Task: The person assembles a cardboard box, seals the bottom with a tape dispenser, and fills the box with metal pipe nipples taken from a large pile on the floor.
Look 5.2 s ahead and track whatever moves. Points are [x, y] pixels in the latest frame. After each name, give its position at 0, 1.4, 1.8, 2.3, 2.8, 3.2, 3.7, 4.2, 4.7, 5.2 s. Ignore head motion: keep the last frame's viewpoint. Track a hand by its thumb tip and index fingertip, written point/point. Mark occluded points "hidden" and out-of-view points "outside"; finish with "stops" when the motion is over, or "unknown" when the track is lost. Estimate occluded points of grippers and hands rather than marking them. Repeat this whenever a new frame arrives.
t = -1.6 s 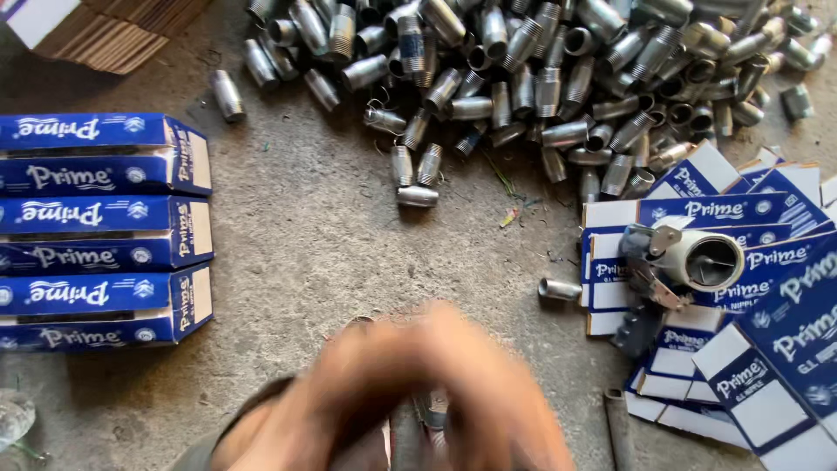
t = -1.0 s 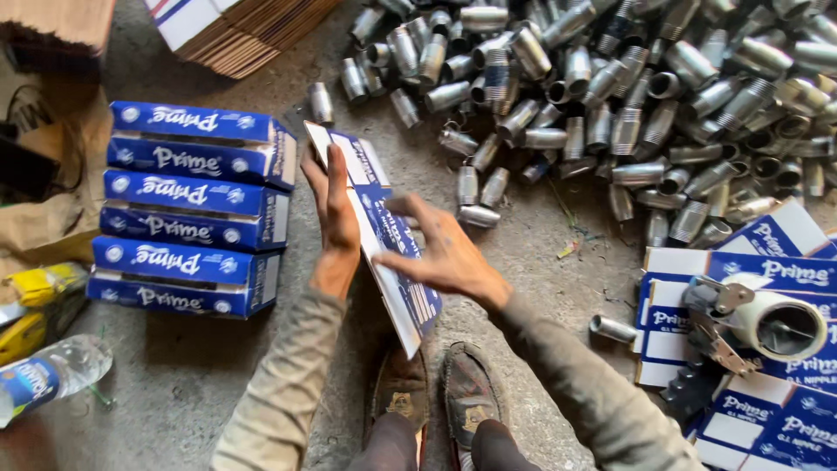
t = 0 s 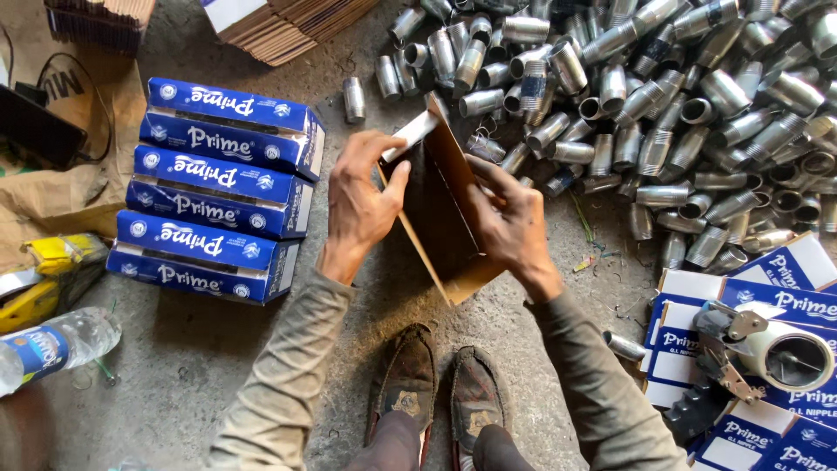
blue and white cardboard box: [442, 203] [442, 206] [445, 211] [445, 205] [451, 222] [449, 217] [448, 224] [424, 229] [437, 217] [442, 222]
tape dispenser: [756, 356] [756, 356] [756, 356] [756, 356] [786, 282] [397, 48] [356, 89] [423, 145] [521, 300] [527, 340]
left hand: [405, 166]/[402, 141] [430, 155]/[403, 150] [446, 173]/[405, 153] [436, 173]/[395, 155] [429, 169]/[391, 156] [438, 171]/[382, 148] [433, 167]/[369, 152] [393, 173]/[373, 156] [388, 181]/[368, 159] [503, 218]/[491, 182]
right hand: [473, 186]/[465, 155] [464, 257]/[452, 228] [469, 259]/[455, 229] [731, 384]/[820, 420] [696, 306]/[719, 315] [427, 128]/[445, 100] [410, 155]/[437, 143] [451, 233]/[477, 211] [514, 356]/[531, 358] [515, 367]/[509, 359]

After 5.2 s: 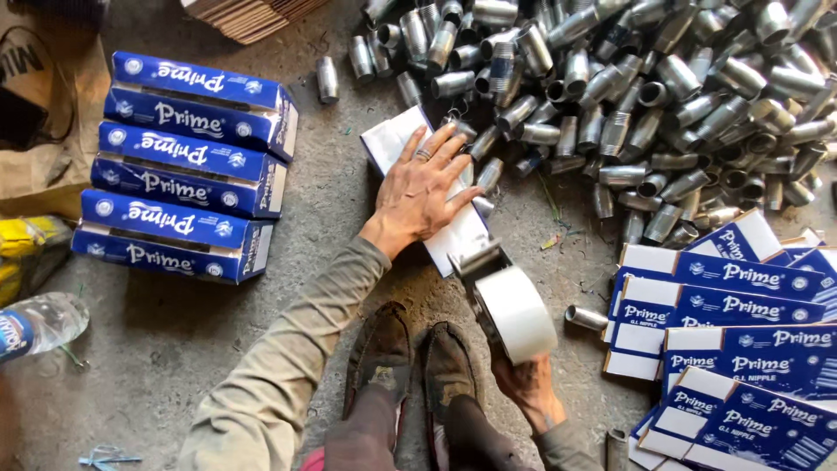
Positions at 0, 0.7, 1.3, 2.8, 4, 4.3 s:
blue and white cardboard box: [425, 194] [428, 188] [429, 184] [414, 235] [453, 238] [453, 238]
tape dispenser: [507, 307] [531, 293] [602, 306] [764, 338] stops
bunch of metal pipe nipples: hidden hidden hidden hidden [513, 161] [559, 160]
left hand: [484, 190]/[472, 156] [484, 264]/[498, 211] [483, 273]/[497, 217] [352, 218]/[332, 214] [481, 153]/[459, 153] [494, 169]/[461, 151]
right hand: [497, 337]/[490, 329] [497, 340]/[505, 352] [551, 353]/[552, 364] [530, 255]/[514, 250] [495, 170]/[515, 150] [562, 154]/[562, 139]

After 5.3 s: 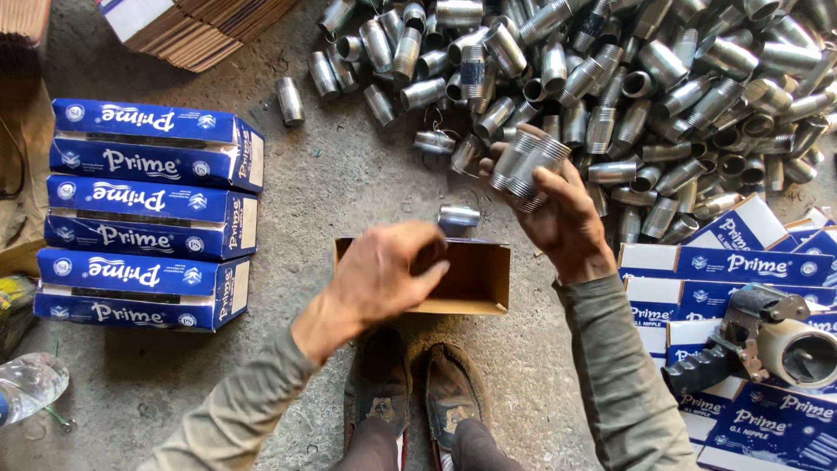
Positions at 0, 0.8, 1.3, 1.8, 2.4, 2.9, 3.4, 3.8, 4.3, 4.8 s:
blue and white cardboard box: [429, 276] [427, 271] [419, 273] [426, 273] [430, 265] [425, 259] [432, 261] [431, 272] stops
bunch of metal pipe nipples: [528, 167] [476, 240] [455, 269] [456, 272] [467, 267] stops
left hand: [442, 259]/[445, 247] [433, 313]/[431, 226] [431, 309]/[429, 230] [437, 281]/[421, 263] [378, 246]/[334, 235] [382, 225]/[375, 209] [374, 217]/[350, 188] [393, 321]/[404, 300] [399, 336]/[407, 288] [456, 283]/[440, 279]
right hand: [533, 175]/[522, 127] [473, 274]/[471, 271] [485, 274]/[484, 272] [485, 271]/[483, 271] [497, 279]/[515, 260] [488, 241]/[490, 215] [489, 227]/[508, 201] [473, 343]/[448, 298] [470, 282]/[465, 261] [484, 275]/[473, 262]

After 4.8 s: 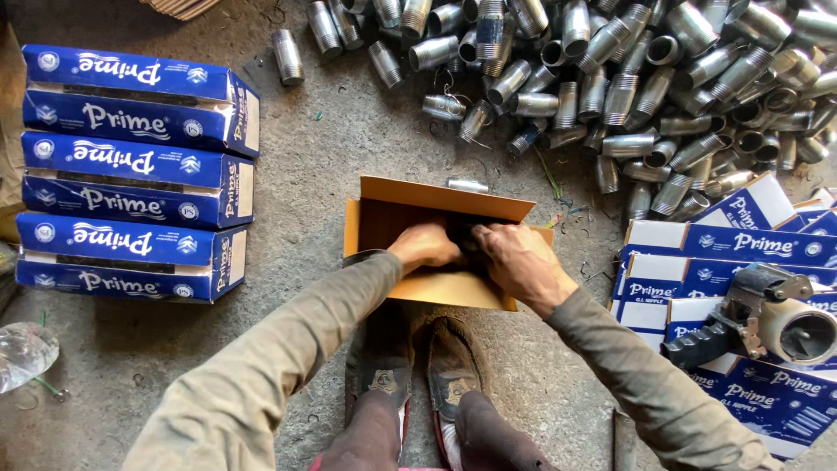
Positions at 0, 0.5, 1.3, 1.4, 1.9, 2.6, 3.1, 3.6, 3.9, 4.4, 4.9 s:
bunch of metal pipe nipples: hidden hidden [463, 186] [463, 186] [479, 182] [510, 121] [478, 132] [477, 138] [504, 135] [555, 110] [526, 141]
left hand: [462, 260]/[444, 256] [450, 256]/[436, 252] [428, 214]/[427, 199] [430, 205]/[428, 193] [432, 115]/[422, 109] [460, 121]/[463, 115] [467, 133]/[474, 118] [465, 128]/[484, 119] [439, 102]/[442, 87] [507, 35]/[480, 26] [469, 176]/[454, 157]
right hand: [492, 252]/[481, 239] [502, 249]/[493, 247] [466, 201]/[465, 181] [465, 192]/[459, 176] [481, 204]/[463, 171] [493, 140]/[497, 85] [448, 162]/[454, 94] [456, 172]/[454, 126] [489, 161]/[483, 108] [586, 96]/[561, 77] [555, 129]/[532, 110]

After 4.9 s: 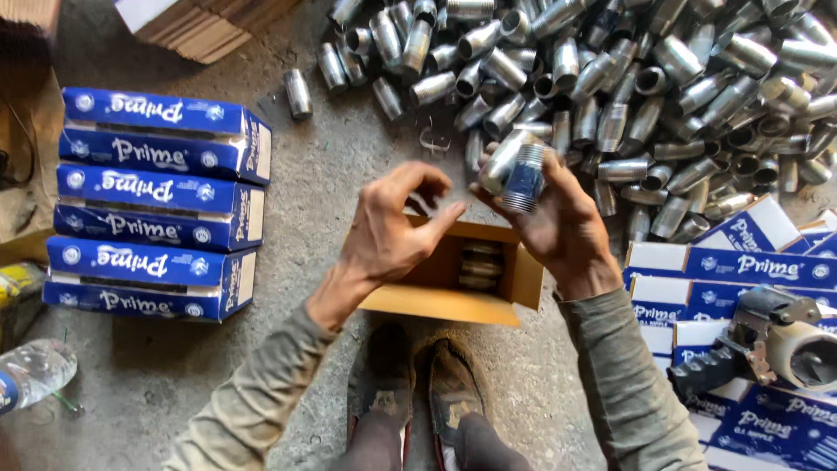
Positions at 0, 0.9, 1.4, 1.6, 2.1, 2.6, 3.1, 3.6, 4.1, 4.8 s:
bunch of metal pipe nipples: [515, 170] [435, 265] [459, 259] [444, 266] [438, 265] [446, 261] [439, 265] stops
bunch of metal pipe nipples: hidden hidden hidden hidden hidden hidden [532, 116] [519, 76] [477, 137] [384, 260]
left hand: [461, 203]/[446, 186] [414, 296]/[413, 249] [418, 285]/[412, 281] [418, 284]/[410, 279] [419, 282]/[415, 278] [436, 285]/[423, 278] [432, 109]/[416, 81] [436, 109]/[420, 108] [444, 192]/[425, 139] [355, 250]/[350, 262]
right hand: [541, 159]/[521, 142] [449, 291]/[458, 276] [479, 275]/[485, 246] [457, 283]/[454, 252] [455, 282]/[451, 268] [463, 251]/[458, 239] [530, 131]/[534, 104] [495, 84]/[514, 50] [453, 145]/[464, 114] [408, 275]/[404, 268]

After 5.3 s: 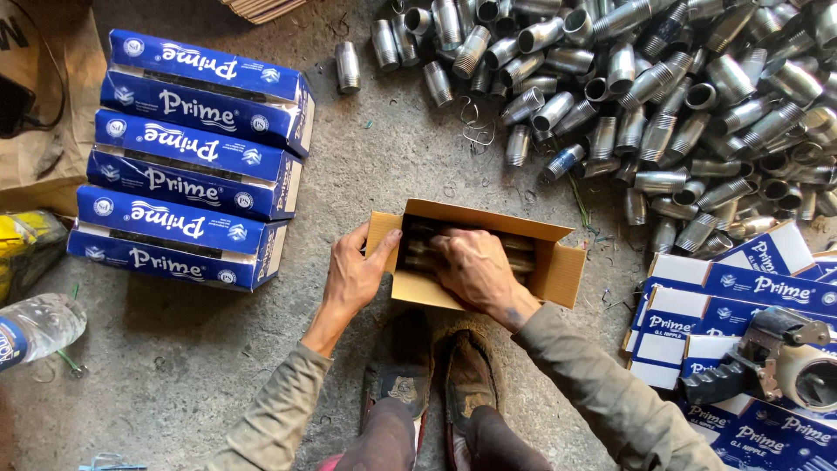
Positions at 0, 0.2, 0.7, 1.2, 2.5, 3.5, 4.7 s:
bunch of metal pipe nipples: hidden hidden [553, 163] [525, 139] [528, 262] [516, 264] [516, 264]
metal pipe nipple: [471, 51] [471, 51] [471, 51] [471, 51] [471, 51] [471, 51] [473, 83]
left hand: [402, 231]/[394, 244] [407, 230]/[400, 236] [424, 105]/[413, 93] [448, 101]/[433, 63] [477, 260]/[481, 243] [455, 85]/[443, 70] [459, 89]/[457, 85]
right hand: [441, 264]/[441, 250] [453, 261]/[443, 256] [574, 183]/[561, 164] [513, 140]/[528, 129] [527, 294]/[517, 229] [523, 117]/[547, 96] [529, 96]/[513, 101]

